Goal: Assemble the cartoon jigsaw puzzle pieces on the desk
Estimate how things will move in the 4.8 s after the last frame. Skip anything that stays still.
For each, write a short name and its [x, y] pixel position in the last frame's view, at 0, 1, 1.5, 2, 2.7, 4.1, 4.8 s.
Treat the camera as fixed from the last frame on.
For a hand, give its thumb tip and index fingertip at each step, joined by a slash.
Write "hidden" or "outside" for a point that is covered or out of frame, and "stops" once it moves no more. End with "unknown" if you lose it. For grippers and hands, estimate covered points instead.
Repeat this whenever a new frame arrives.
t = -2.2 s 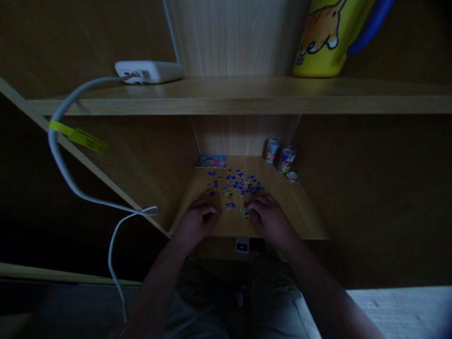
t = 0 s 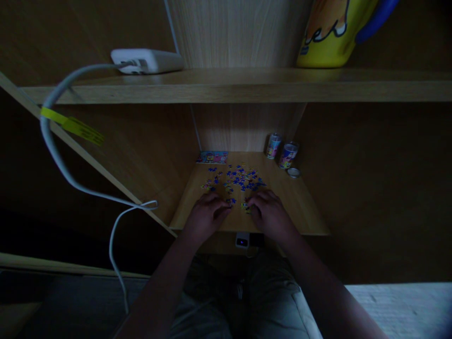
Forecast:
small blue and pink puzzle section: [231, 202] [233, 200] [233, 203] [233, 204] [231, 204] [224, 206] [223, 207]
left hand: [229, 210]/[229, 209] [231, 213]/[236, 208] [230, 214]/[233, 213] [229, 213]/[232, 213] [228, 214]/[232, 212] [221, 232]/[228, 212] [226, 232]/[227, 210]
right hand: [255, 207]/[248, 209] [255, 207]/[248, 209] [255, 207]/[248, 209] [254, 208]/[248, 211] [253, 209]/[247, 212] [254, 210]/[246, 211] [196, 189]/[197, 184]

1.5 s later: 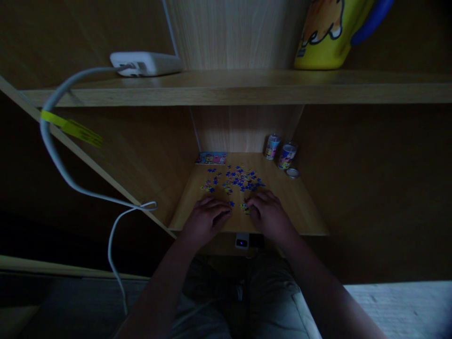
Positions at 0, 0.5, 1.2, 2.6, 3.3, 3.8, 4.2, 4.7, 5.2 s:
small blue and pink puzzle section: [232, 203] [232, 204] [230, 205] [224, 207] stops
small pink and yellow puzzle piece: hidden hidden [203, 188] [203, 188] [202, 187] [201, 187] [235, 192] [237, 200] [238, 201]
left hand: [229, 215]/[232, 214] [228, 214]/[231, 214] [227, 215]/[231, 213] [221, 233]/[227, 213] [226, 233]/[226, 211] [226, 233]/[227, 211] [226, 232]/[226, 212] [238, 242]/[240, 218] [242, 242]/[242, 217]
right hand: [254, 208]/[247, 210] [253, 209]/[247, 211] [252, 210]/[246, 212] [253, 211]/[246, 212] [195, 190]/[197, 185] [203, 188]/[203, 186] [235, 198]/[234, 196] [238, 202]/[237, 202] [238, 204]/[237, 204]

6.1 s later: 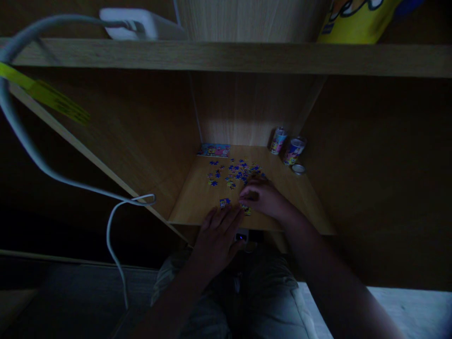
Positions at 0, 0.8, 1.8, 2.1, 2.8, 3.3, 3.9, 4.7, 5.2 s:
small blue-backed puzzle piece: hidden hidden hidden hidden [273, 175] [263, 172] [274, 162] [277, 163] [279, 161]
left hand: [243, 238]/[244, 213] [242, 238]/[244, 214] [214, 240]/[217, 242] stops
right hand: [238, 201]/[241, 199] [258, 179]/[254, 180] [266, 179]/[261, 178] [266, 180]/[260, 179] [267, 167]/[270, 173] [267, 173]/[264, 174] [274, 165]/[270, 166] [275, 167]/[274, 170] [277, 166]/[278, 165]

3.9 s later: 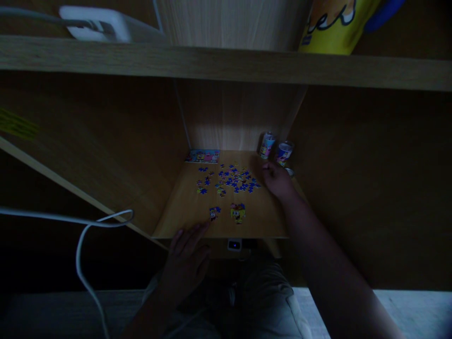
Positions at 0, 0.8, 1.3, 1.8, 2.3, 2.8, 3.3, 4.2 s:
small blue-backed puzzle piece: [264, 167] [267, 168] [269, 166] [272, 164] [273, 163] [272, 165] [268, 163] [264, 159]
right hand: [265, 170]/[260, 172] [265, 172]/[265, 175] [267, 171]/[268, 170] [269, 169]/[272, 170] [272, 167]/[274, 172] [270, 170]/[274, 174] [269, 168]/[267, 165] [264, 169]/[263, 161]

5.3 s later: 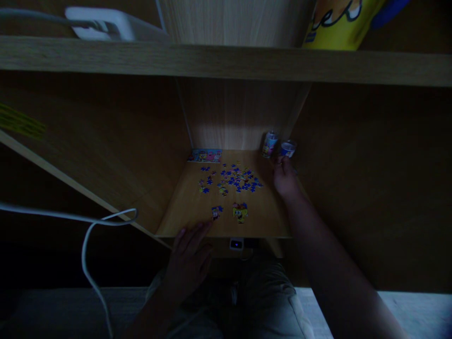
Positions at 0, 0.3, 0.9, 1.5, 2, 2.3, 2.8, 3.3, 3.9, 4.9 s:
small blue-backed puzzle piece: [279, 160] [280, 160] [276, 160] [274, 161] [275, 162] [275, 162] [274, 161] [269, 162] stops
right hand: [275, 162]/[276, 165] [275, 163]/[276, 164] [272, 164]/[273, 164] [271, 165]/[272, 164] [272, 165]/[273, 164] [271, 164]/[273, 164] [270, 164]/[272, 164] [269, 167]/[268, 166] [267, 168]/[266, 169] [269, 166]/[270, 168]

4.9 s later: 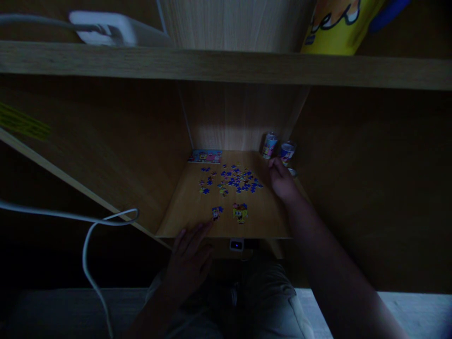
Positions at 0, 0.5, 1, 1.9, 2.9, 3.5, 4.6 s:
small blue-backed puzzle piece: [270, 164] [270, 164] [269, 165] [246, 185] [249, 179] [242, 185] [239, 188]
left hand: [209, 252]/[212, 253] [207, 251]/[211, 253] [207, 251]/[212, 253] [216, 214]/[214, 213] [235, 188]/[234, 189] [233, 191]/[233, 189] [236, 193]/[237, 193]
right hand: [269, 167]/[270, 169] [268, 168]/[269, 170] [267, 171]/[268, 171] [245, 189]/[250, 193] [250, 182]/[249, 184] [244, 189]/[240, 189] [241, 191]/[242, 190]

